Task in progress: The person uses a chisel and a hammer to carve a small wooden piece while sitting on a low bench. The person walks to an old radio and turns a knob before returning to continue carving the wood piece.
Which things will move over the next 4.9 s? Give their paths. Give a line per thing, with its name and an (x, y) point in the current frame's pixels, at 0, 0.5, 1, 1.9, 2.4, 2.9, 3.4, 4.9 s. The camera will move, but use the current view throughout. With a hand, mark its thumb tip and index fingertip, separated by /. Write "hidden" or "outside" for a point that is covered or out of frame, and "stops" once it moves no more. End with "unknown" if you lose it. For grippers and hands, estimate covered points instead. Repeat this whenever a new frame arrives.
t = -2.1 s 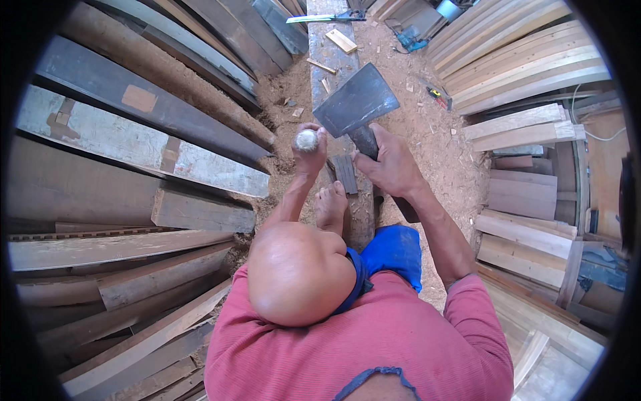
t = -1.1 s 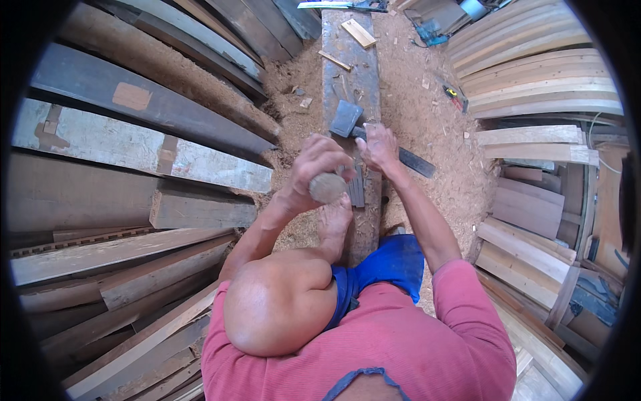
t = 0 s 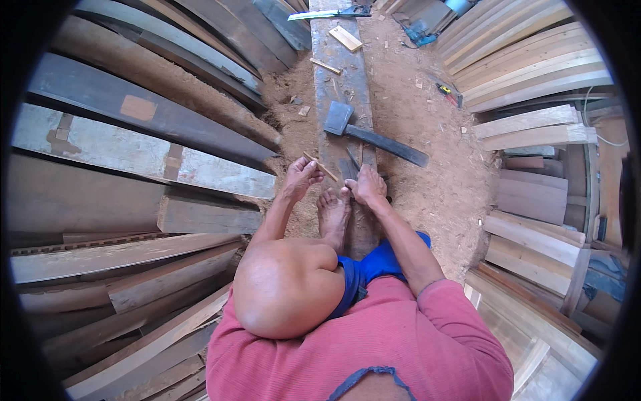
chisel with dark handle: (360, 172) (360, 171) (365, 174) (366, 178) (368, 191) (369, 183) (364, 186) (352, 194)
small wooden stick: hidden hidden (341, 179) (340, 176) (331, 168) (339, 171) (325, 171) hidden
left hand: (314, 162)/(317, 162) (283, 215)/(282, 215) (315, 173)/(306, 175) (341, 174)/(332, 165) (320, 169)/(318, 158) (326, 171)/(328, 159) (327, 173)/(324, 169) (360, 188)/(370, 155)
right hand: (348, 182)/(364, 174) (351, 181)/(365, 173) (356, 182)/(367, 177) (360, 185)/(369, 182) (359, 174)/(357, 180) (359, 173)/(360, 175) (355, 174)/(356, 179) (338, 159)/(333, 147)

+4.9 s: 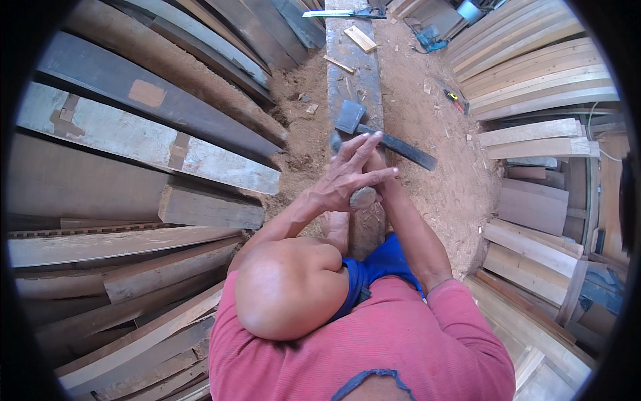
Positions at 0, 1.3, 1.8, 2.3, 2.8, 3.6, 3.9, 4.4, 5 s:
black square-headed hammer: (373, 133) (464, 116) (493, 178) (498, 186) (368, 175) (420, 168) (412, 145) (363, 137) (359, 148)
chisel with dark handle: (361, 192) (298, 135) (322, 136) (339, 162) (330, 164) (332, 139) (336, 165) (332, 168) hidden
left hand: (370, 186)/(383, 154) (316, 129)/(311, 121) (345, 131)/(336, 124) (357, 160)/(352, 156) (350, 157)/(346, 152) (348, 129)/(343, 129) (358, 164)/(352, 161) (352, 169)/(348, 165) (351, 173)/(354, 160)
right hand: (347, 157)/(342, 145) (418, 163)/(427, 139) (438, 179)/(455, 155) (437, 183)/(455, 157) (378, 171)/(381, 155) (389, 178)/(392, 151) (403, 165)/(414, 151) (366, 159)/(375, 147) (313, 161)/(309, 156)

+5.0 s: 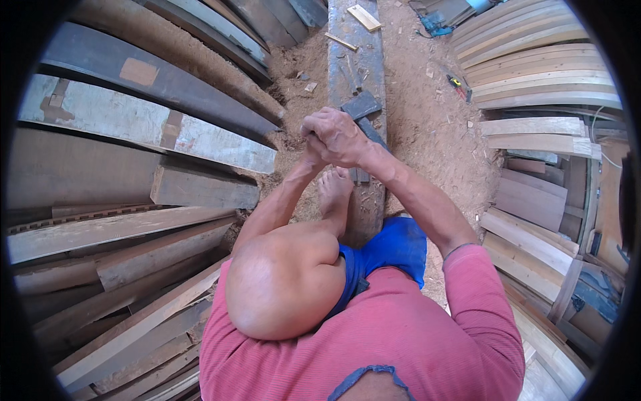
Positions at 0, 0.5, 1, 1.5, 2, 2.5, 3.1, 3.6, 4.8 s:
chisel with dark handle: hidden hidden (357, 155) (360, 170) (357, 174) (354, 140) (398, 135) (362, 139) (393, 145)
small wooden stick: hidden hidden (333, 156) (333, 156) (326, 156) (333, 145) (314, 135) (320, 140) (282, 182)
thin split wood sliver: hidden hidden hidden hidden hidden hidden (384, 133) (333, 151) hidden
left hand: (352, 153)/(356, 140) (356, 139)/(356, 124) (328, 149)/(324, 149) (334, 142)/(328, 145) (323, 143)/(319, 149) (320, 130)/(319, 132) (306, 135)/(311, 120) (321, 144)/(321, 136) (276, 187)/(293, 189)
right hand: (314, 140)/(310, 134) (321, 140)/(318, 129) (375, 168)/(379, 169) (370, 182)/(365, 159) (365, 189)/(367, 164) (346, 161)/(359, 148) (379, 147)/(388, 144) (347, 159)/(352, 153) (386, 154)/(381, 138)

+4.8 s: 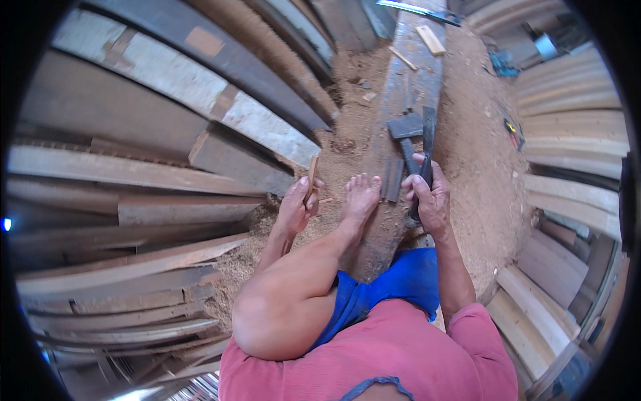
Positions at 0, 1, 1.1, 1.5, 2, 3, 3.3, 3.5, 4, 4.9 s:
chisel with dark handle: (425, 168) (275, 308) (271, 314) (270, 312) (282, 323) (301, 275) (294, 287) (276, 312) (286, 297) (295, 277)
small wooden stick: (311, 177) (252, 229) (254, 227) (254, 234) (293, 281) (279, 273) (276, 230) (269, 227) (264, 233) (276, 269)
left hand: (304, 180)/(320, 186) (243, 232)/(262, 234) (244, 232)/(264, 236) (244, 243)/(263, 249) (290, 286)/(297, 292) (269, 266)/(292, 286) (264, 240)/(287, 251) (256, 242)/(277, 245) (255, 244)/(275, 257) (268, 264)/(282, 287)
right hand: (416, 176)/(415, 159) (258, 279)/(250, 275) (257, 286)/(251, 286) (258, 287)/(254, 290) (275, 307)/(269, 303) (280, 258)/(280, 252) (285, 253)/(278, 249) (263, 283)/(259, 288) (273, 262)/(270, 266) (275, 259)/(272, 251)

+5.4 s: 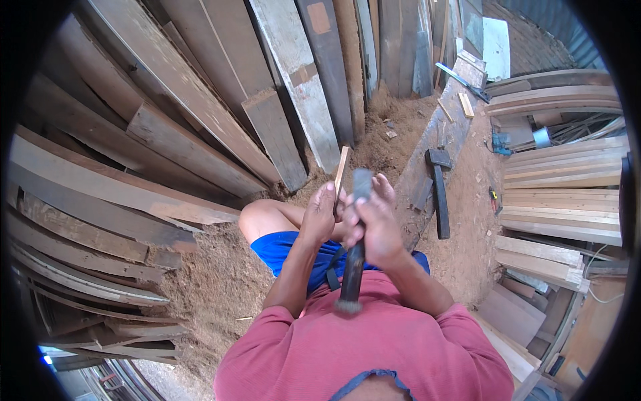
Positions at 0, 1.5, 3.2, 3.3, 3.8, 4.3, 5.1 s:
chisel with dark handle: (356, 242) (341, 260) (338, 262) (341, 263) (361, 239) (387, 259) (375, 212)
small wooden stick: (340, 174) (341, 185) (335, 185) (334, 188) (330, 185) (348, 256) (354, 201)
left hand: (329, 186)/(343, 200) (329, 202)/(341, 207) (321, 194)/(332, 206) (322, 202)/(335, 212) (320, 187)/(334, 198) (352, 264)/(342, 267) (341, 211)/(357, 231)
right hand: (360, 200)/(350, 198) (334, 230)/(327, 237) (331, 230)/(324, 236) (332, 235)/(325, 241) (362, 202)/(354, 204) (399, 221)/(389, 225) (363, 187)/(360, 186)

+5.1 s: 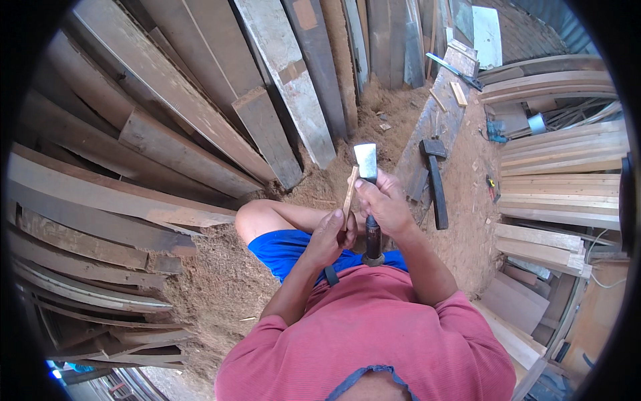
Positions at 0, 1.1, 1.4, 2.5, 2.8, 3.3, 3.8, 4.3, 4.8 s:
chisel with dark handle: (371, 206) (341, 261) (345, 260) (335, 259) (379, 246) (344, 257) (385, 224) (372, 213) (346, 258)
small wooden stick: (349, 195) (333, 177) (337, 175) (330, 170) (323, 230) (340, 182) (337, 217) (344, 197) (343, 179)
left hand: (336, 207)/(353, 226) (315, 200)/(338, 210) (319, 202)/(339, 209) (312, 187)/(330, 198) (313, 236)/(322, 250) (317, 206)/(341, 216) (328, 228)/(333, 238) (330, 199)/(345, 215) (321, 202)/(333, 215)
right hand: (357, 181)/(354, 181) (334, 225)/(325, 233) (338, 226)/(328, 235) (326, 223)/(319, 228) (387, 211)/(379, 215) (335, 224)/(327, 232) (380, 197)/(378, 200) (377, 177)/(368, 174) (338, 219)/(330, 225)

